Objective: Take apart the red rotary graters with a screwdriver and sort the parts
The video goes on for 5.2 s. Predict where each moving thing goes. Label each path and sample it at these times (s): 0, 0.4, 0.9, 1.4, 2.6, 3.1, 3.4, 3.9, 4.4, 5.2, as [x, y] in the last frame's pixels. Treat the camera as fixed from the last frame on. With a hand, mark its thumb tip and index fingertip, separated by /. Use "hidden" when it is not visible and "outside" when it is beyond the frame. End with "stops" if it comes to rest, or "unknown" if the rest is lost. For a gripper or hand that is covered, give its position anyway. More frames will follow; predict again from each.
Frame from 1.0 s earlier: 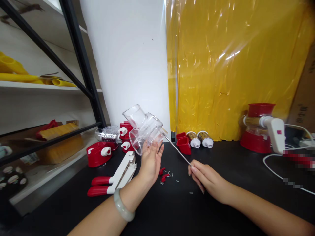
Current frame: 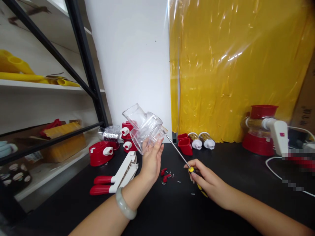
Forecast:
clear plastic grater housing: [145, 129] [144, 129] [143, 127] [141, 125] [176, 104] [178, 103] [178, 102] [176, 103] [178, 102] [180, 101]
yellow and black screwdriver: [187, 164] [185, 160] [181, 159] [179, 159] [191, 152] stops
left hand: [159, 140]/[150, 137] [158, 139]/[149, 137] [156, 137]/[151, 138] [154, 137]/[150, 136] [186, 122]/[176, 112] [187, 122]/[177, 111] [187, 122]/[178, 111] [185, 121]/[177, 112] [187, 123]/[176, 112] [190, 124]/[180, 112]
right hand: [190, 172]/[186, 169] [189, 170]/[193, 177] [194, 186]/[189, 176] [192, 186]/[186, 172] [193, 175]/[189, 161] [193, 166]/[186, 161] [193, 167]/[186, 162] [194, 166]/[187, 163] [194, 167]/[188, 165] [192, 168]/[188, 155]

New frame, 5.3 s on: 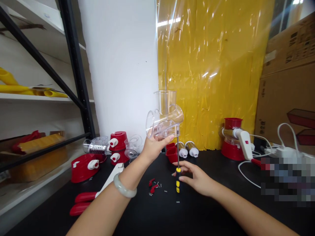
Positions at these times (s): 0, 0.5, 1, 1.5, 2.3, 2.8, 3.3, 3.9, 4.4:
right hand: [177, 179]/[173, 165] [177, 180]/[177, 162] [178, 179]/[176, 159] [178, 178]/[176, 159] [177, 179]/[178, 157] [180, 173]/[178, 156] [178, 175]/[177, 157] [180, 174]/[179, 156] [180, 189]/[176, 183]

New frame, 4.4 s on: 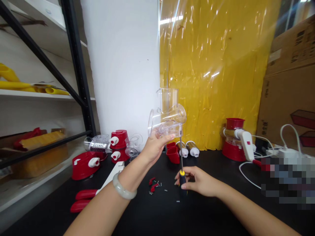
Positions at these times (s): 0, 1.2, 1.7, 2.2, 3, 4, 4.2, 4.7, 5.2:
clear plastic grater housing: [167, 116] [167, 117] [167, 117] [166, 117] [167, 116] [151, 119] [158, 125] [161, 142] [157, 143]
yellow and black screwdriver: [182, 165] [180, 165] [180, 165] [179, 165] [180, 165] [197, 146] [200, 146] [213, 143] [190, 145]
left hand: [175, 135]/[171, 121] [175, 136]/[171, 123] [176, 136]/[170, 123] [175, 136]/[170, 122] [176, 136]/[171, 121] [158, 127]/[154, 127] [165, 137]/[157, 132] [169, 157]/[160, 150] [164, 154]/[154, 149]
right hand: [180, 189]/[176, 182] [179, 188]/[175, 162] [179, 183]/[177, 162] [178, 180]/[177, 158] [178, 176]/[177, 158] [193, 155]/[189, 156] [195, 153]/[193, 154] [200, 150]/[197, 151] [183, 148]/[183, 153]

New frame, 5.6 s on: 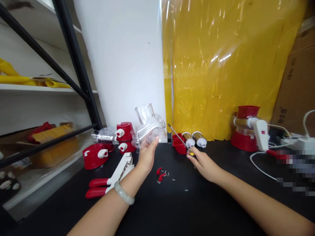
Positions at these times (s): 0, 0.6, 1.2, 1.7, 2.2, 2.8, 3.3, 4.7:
clear plastic grater housing: [149, 128] [144, 128] [144, 130] [146, 128] [151, 130] [154, 143] [154, 146] [151, 146]
yellow and black screwdriver: [186, 146] [185, 154] [185, 155] [185, 154] [190, 150] [197, 151] [200, 147] [196, 145]
left hand: [157, 138]/[153, 132] [151, 136]/[148, 133] [150, 137]/[149, 134] [151, 143]/[145, 127] [145, 135]/[151, 128] [155, 154]/[155, 141] [158, 157]/[156, 141] [156, 156]/[153, 142]
right hand: [188, 155]/[189, 157] [188, 161]/[190, 164] [186, 162]/[188, 165] [186, 162]/[188, 165] [191, 156]/[192, 158] [201, 158]/[200, 156] [206, 150]/[205, 141] [215, 140]/[214, 147]

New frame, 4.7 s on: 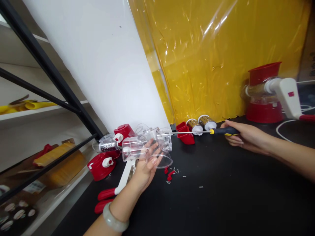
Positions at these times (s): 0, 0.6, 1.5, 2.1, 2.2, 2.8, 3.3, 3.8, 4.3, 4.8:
left hand: [156, 158]/[152, 141] [155, 157]/[151, 141] [152, 156]/[148, 140] [152, 157]/[148, 141] [152, 156]/[148, 141] [150, 153]/[152, 143] [150, 155]/[149, 142] stops
right hand: [225, 121]/[225, 130] [224, 123]/[225, 127] [223, 123]/[225, 127] [224, 121]/[229, 126] [225, 121]/[229, 126] [228, 119]/[231, 122] [225, 121]/[226, 125] [222, 123]/[223, 128] [221, 124]/[224, 133] [224, 121]/[219, 132]

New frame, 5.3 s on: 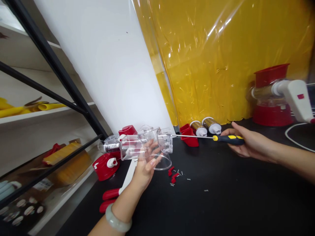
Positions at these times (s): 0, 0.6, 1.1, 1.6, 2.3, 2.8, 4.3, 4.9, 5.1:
clear plastic grater housing: [149, 147] [146, 145] [144, 145] [157, 141] [160, 145] [161, 147] [162, 133] [172, 127] [169, 124]
yellow and black screwdriver: [207, 138] [203, 134] [200, 135] [222, 126] [215, 145] [213, 147] [193, 115] [199, 114] [208, 116]
left hand: [155, 159]/[152, 142] [153, 157]/[150, 141] [151, 156]/[148, 140] [157, 158]/[150, 140] [159, 154]/[154, 145] [159, 155]/[155, 148] [165, 134]/[151, 134] [181, 146]/[151, 128] [174, 141]/[155, 129]
right hand: [229, 124]/[224, 136] [228, 130]/[226, 130] [224, 132]/[223, 134] [237, 122]/[240, 131] [234, 134]/[234, 140] [225, 137]/[232, 142] [184, 140]/[181, 137] [189, 138]/[186, 133] [195, 137]/[192, 136]

